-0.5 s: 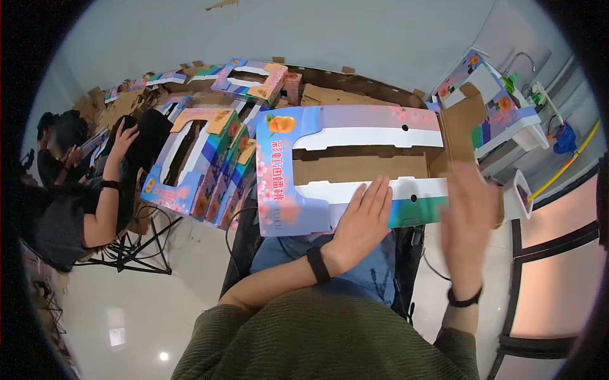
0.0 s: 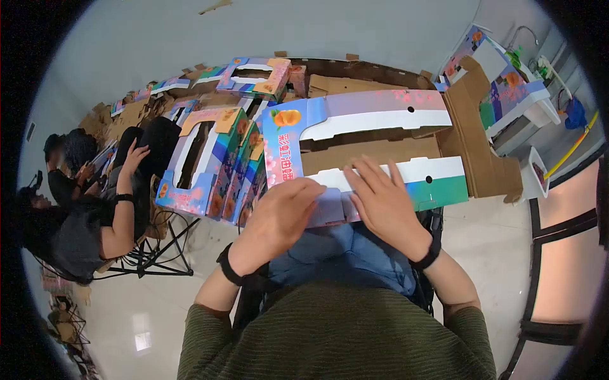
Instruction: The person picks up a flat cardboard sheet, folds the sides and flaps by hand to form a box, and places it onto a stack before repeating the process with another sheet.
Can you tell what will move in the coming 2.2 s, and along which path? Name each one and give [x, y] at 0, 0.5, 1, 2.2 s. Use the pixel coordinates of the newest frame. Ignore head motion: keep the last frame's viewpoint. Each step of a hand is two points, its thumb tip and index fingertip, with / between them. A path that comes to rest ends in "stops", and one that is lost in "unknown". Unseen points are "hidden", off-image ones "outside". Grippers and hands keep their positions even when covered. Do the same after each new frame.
colorful printed cardboard peach box: [373, 155] [377, 154] [361, 154] [378, 175]
left hand: [313, 207]/[323, 189] [336, 199]/[328, 199] [251, 221]/[250, 215] [279, 149]/[287, 118]
right hand: [355, 195]/[350, 169] [349, 190]/[344, 164] [346, 193]/[344, 167] [478, 216]/[476, 188]

